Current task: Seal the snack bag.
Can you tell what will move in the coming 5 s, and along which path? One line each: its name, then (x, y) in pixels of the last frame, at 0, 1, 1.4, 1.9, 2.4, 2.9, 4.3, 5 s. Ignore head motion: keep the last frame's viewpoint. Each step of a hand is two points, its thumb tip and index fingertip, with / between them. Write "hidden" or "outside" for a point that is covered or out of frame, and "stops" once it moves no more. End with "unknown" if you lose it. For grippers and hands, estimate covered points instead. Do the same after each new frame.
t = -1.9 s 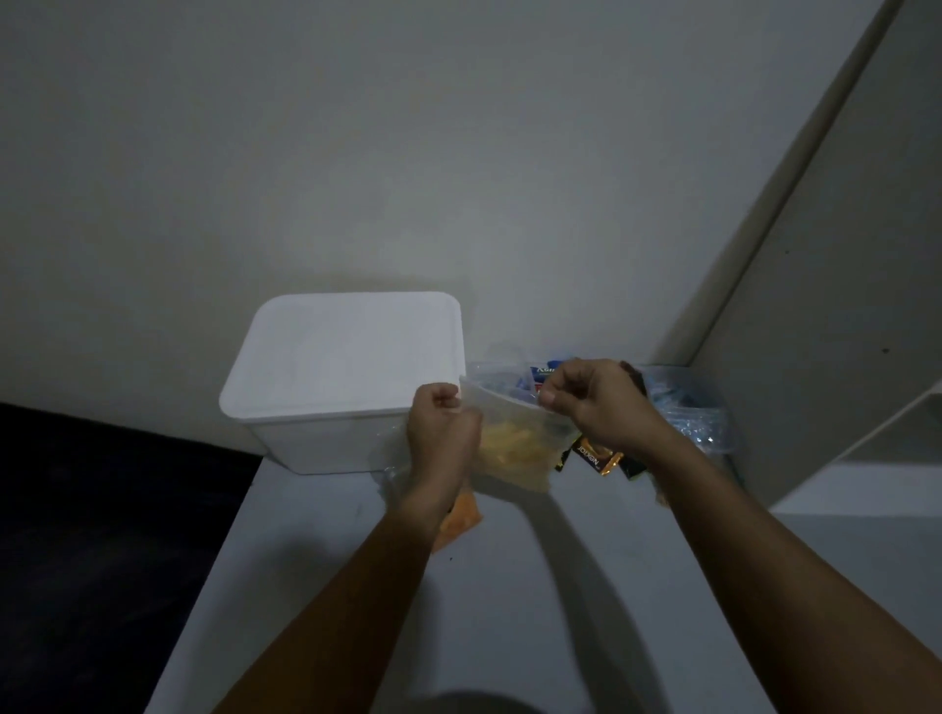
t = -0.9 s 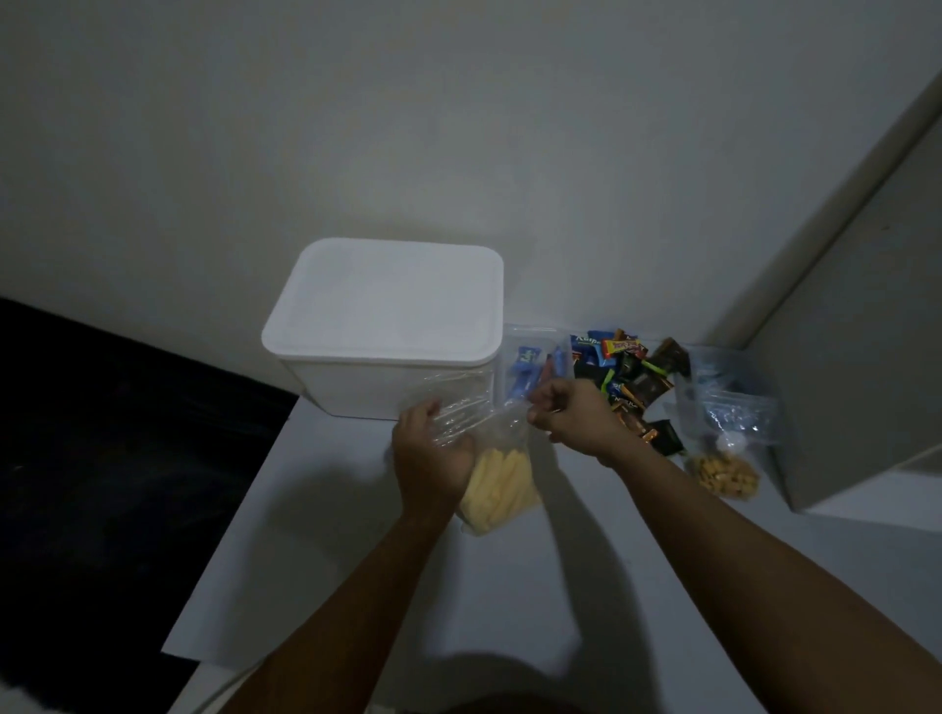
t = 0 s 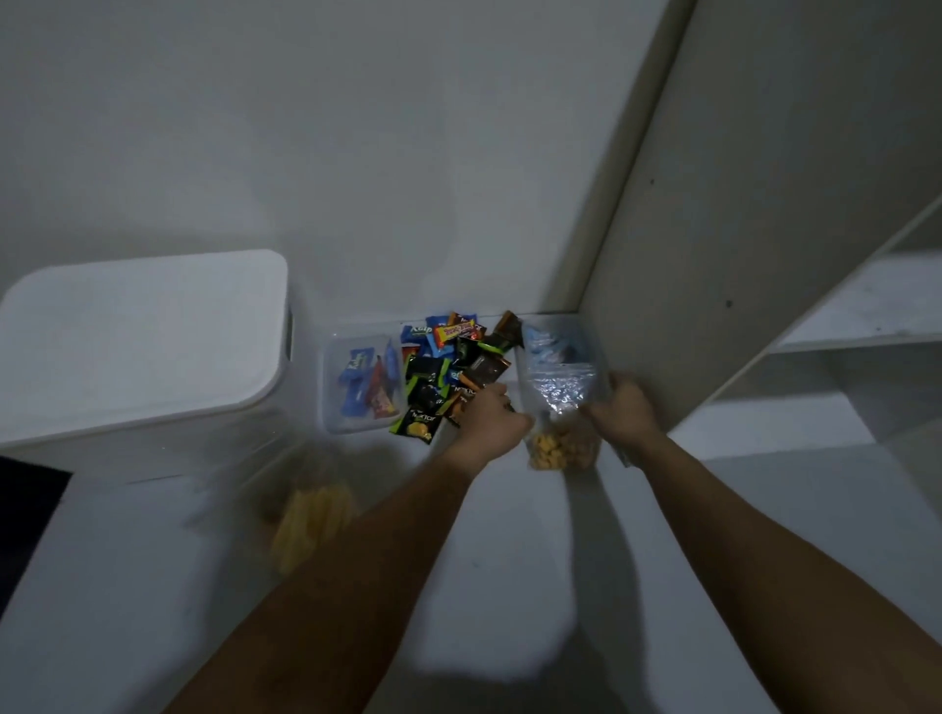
small zip bag of golden snacks: (561, 431) (489, 432) (473, 491) (480, 502) (486, 527) (480, 532) (424, 497) (411, 529)
left hand: (532, 417)/(513, 389) (438, 373)/(437, 364) (421, 364)/(422, 361) (443, 358)/(443, 353) (463, 364)/(468, 361) (476, 374)/(474, 367) (421, 363)/(430, 391) (424, 406)/(436, 417)
right hand: (576, 403)/(587, 394) (521, 362)/(517, 355) (504, 342)/(504, 349) (500, 349)/(503, 354) (492, 369)/(497, 370) (482, 376)/(491, 379) (474, 377)/(479, 372) (466, 392)/(467, 411)

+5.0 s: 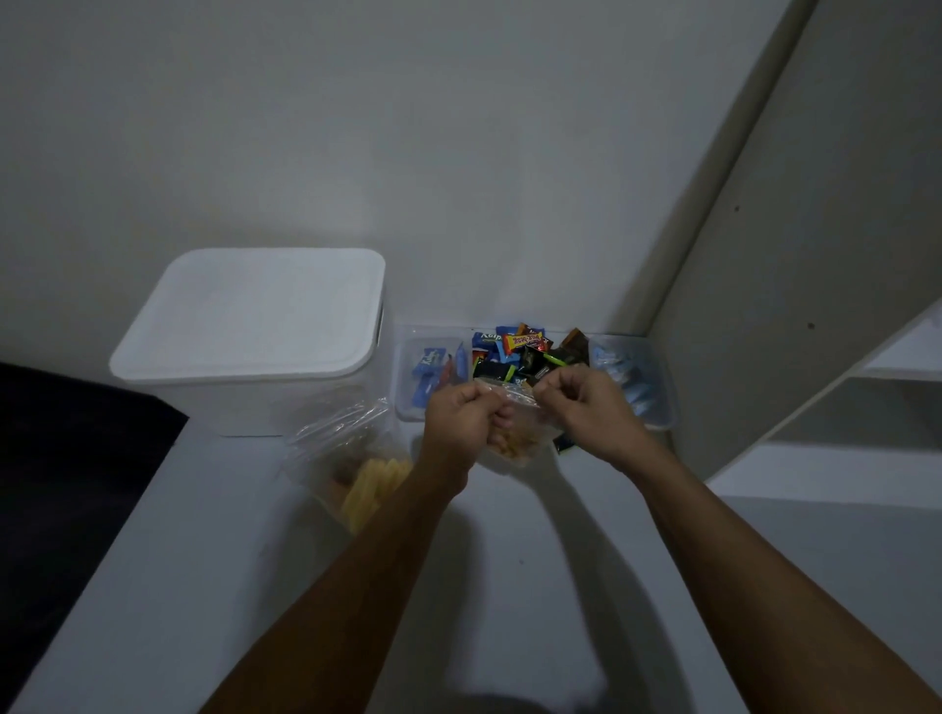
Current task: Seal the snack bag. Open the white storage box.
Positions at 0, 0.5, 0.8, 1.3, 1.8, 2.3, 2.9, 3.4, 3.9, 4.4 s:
small zip bag of golden snacks: (517, 431) (466, 466) (384, 518) (288, 425) stops
white storage box lid: (256, 314) (256, 314) (256, 314) (256, 314) (265, 314) (354, 309) (376, 261) (353, 246) (349, 360) (353, 451)
left hand: (496, 394)/(506, 405) (461, 440)/(466, 436) (404, 502)/(405, 499) (230, 455)/(220, 434) (150, 373)/(147, 376) (229, 346)/(239, 352) (269, 328)/(276, 322) (235, 242)/(244, 278) (231, 312)/(238, 355) (273, 423)/(256, 456)
right hand: (536, 386)/(536, 403) (502, 401)/(507, 420) (452, 460)/(455, 462) (408, 392)/(399, 394) (373, 345)/(385, 349) (461, 331)/(477, 332) (468, 269)/(484, 269) (464, 287)/(467, 244) (454, 326)/(462, 330) (455, 409)/(461, 404)

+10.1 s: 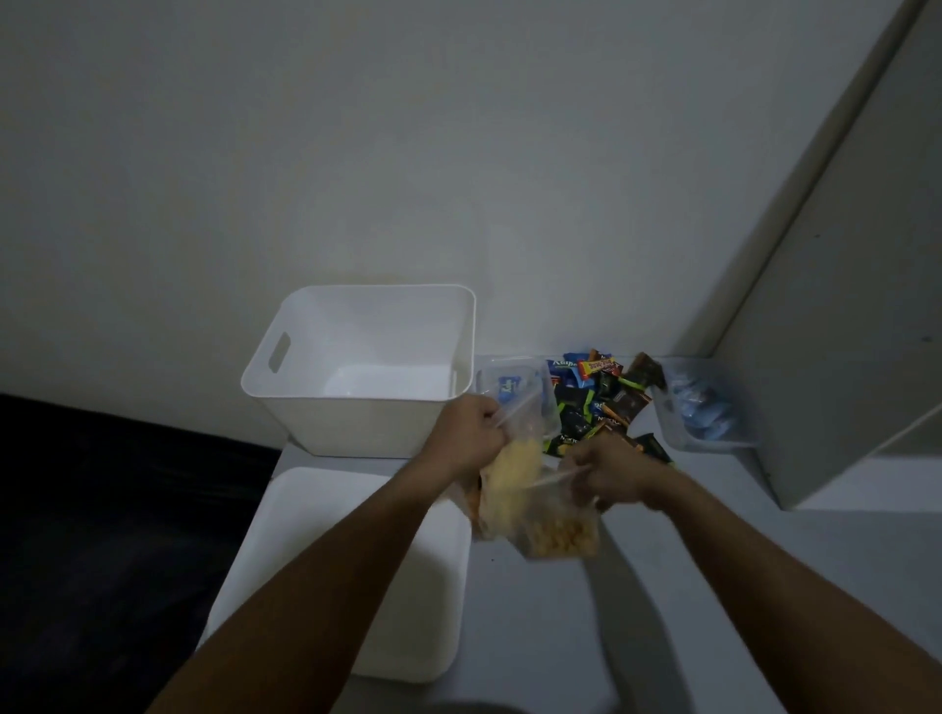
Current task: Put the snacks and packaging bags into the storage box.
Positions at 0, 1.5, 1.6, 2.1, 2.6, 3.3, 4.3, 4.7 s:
zip bag of yellow stick snacks: (512, 465) (431, 371) (427, 369) (434, 357) stops
small zip bag of golden snacks: (558, 523) (452, 360) (453, 373) stops
zip bag of orange snacks with black label: (475, 505) (475, 505) (475, 505) (500, 493) (519, 379) (403, 346) (432, 377) (432, 390)
zip bag of dark snacks: hidden (428, 451) (428, 451) (448, 465) (424, 403) (344, 357) (376, 389) (387, 393)
left hand: (504, 430)/(505, 441) (423, 308)/(420, 325) (419, 304)/(412, 323) (444, 430)/(444, 427) (399, 301)/(409, 317) (328, 310)/(335, 316) (402, 374)/(389, 374) (410, 381)/(405, 385)
right hand: (576, 493)/(566, 484) (464, 304)/(461, 301) (477, 321)/(469, 325) (492, 440)/(482, 431) (532, 312)/(520, 314) (399, 303)/(398, 309) (429, 328)/(431, 317) (417, 370)/(425, 364)

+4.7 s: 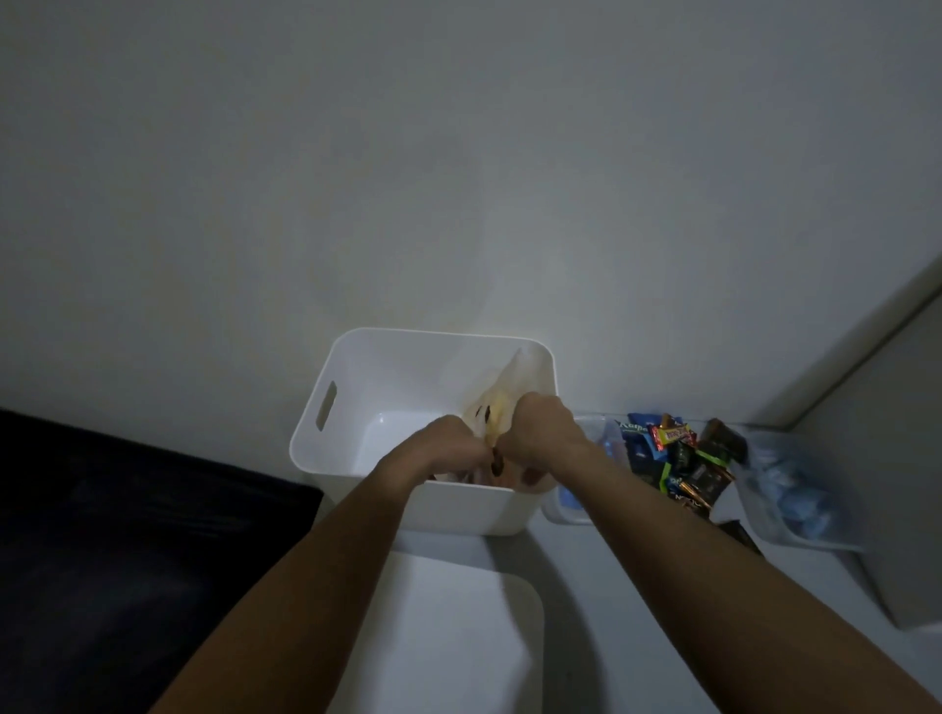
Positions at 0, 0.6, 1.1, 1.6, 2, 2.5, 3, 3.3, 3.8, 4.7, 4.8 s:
zip bag of dark snacks: (461, 474) (471, 465) (473, 466) (481, 467) stops
clear container of light blue packets: (798, 493) (798, 493) (798, 493) (798, 493) (798, 493) (795, 478) (676, 438) (603, 449) (640, 418) (408, 411) (407, 418)
clear container of blue and red packets: (574, 493) (574, 493) (574, 493) (574, 493) (574, 493) (574, 493) (574, 493) (574, 493) (640, 481) (405, 464) (406, 470)
left hand: (494, 467)/(485, 467) (462, 457)/(480, 434) (475, 453)/(466, 450) (499, 409)/(492, 414) (689, 405)/(695, 404) (781, 510)/(767, 506) (649, 431)/(636, 450) (598, 475)/(560, 467) (632, 428)/(606, 428) unknown
right hand: (505, 455)/(517, 451) (520, 470)/(524, 444) (552, 405)/(553, 384) (614, 433)/(618, 429) (788, 484)/(786, 487) (818, 511)/(836, 504) (717, 461)/(709, 450) (644, 473)/(646, 472) (681, 443)/(668, 427) (432, 439)/(434, 439) (426, 448)/(428, 445)

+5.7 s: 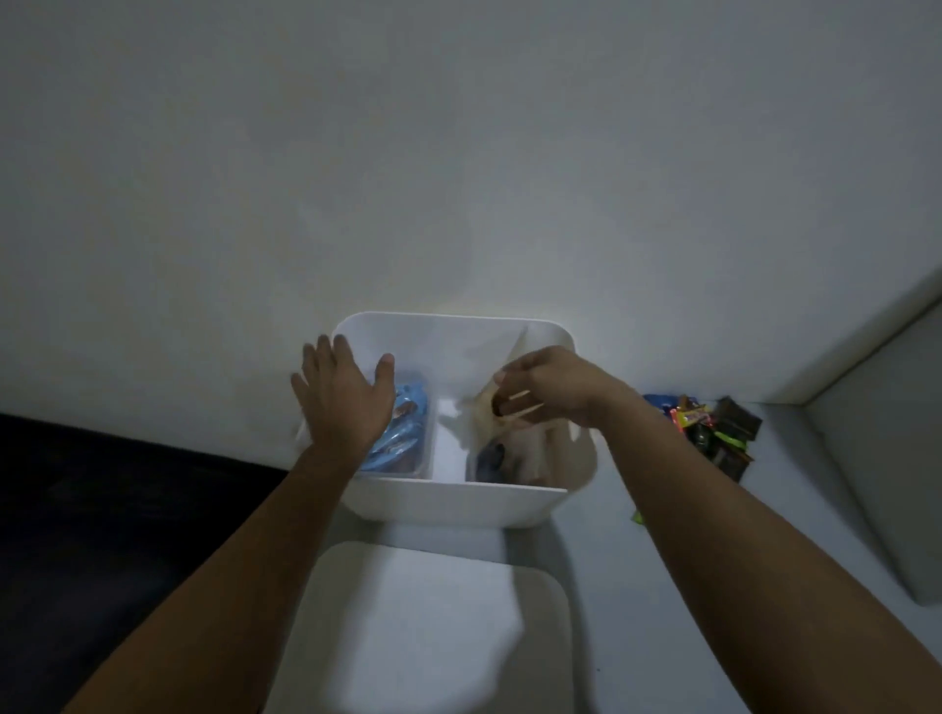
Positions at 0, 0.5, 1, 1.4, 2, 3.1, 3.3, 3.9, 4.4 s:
handful of dark and copper snack packets: (714, 464) (714, 464) (694, 495) (687, 494) (688, 487) (471, 451) stops
bunch of blue and assorted snack packets: (699, 420) (699, 420) (699, 420) (699, 420) (699, 420) (699, 420) (699, 420) (691, 438) (674, 449)
left hand: (383, 357)/(340, 346) (710, 460)/(702, 426) (691, 533)/(674, 481) (678, 519)/(659, 469) (693, 494)/(679, 478) (435, 334)/(435, 373) (467, 323)/(471, 365) (710, 470)/(685, 421) (675, 499)/(672, 408)
right hand: (495, 379)/(499, 386) (737, 461)/(744, 459) (717, 525)/(717, 485) (727, 523)/(728, 491) (745, 499)/(744, 469) (523, 368)/(514, 372) (566, 347)/(562, 350) (738, 466)/(736, 433) (724, 503)/(696, 407)

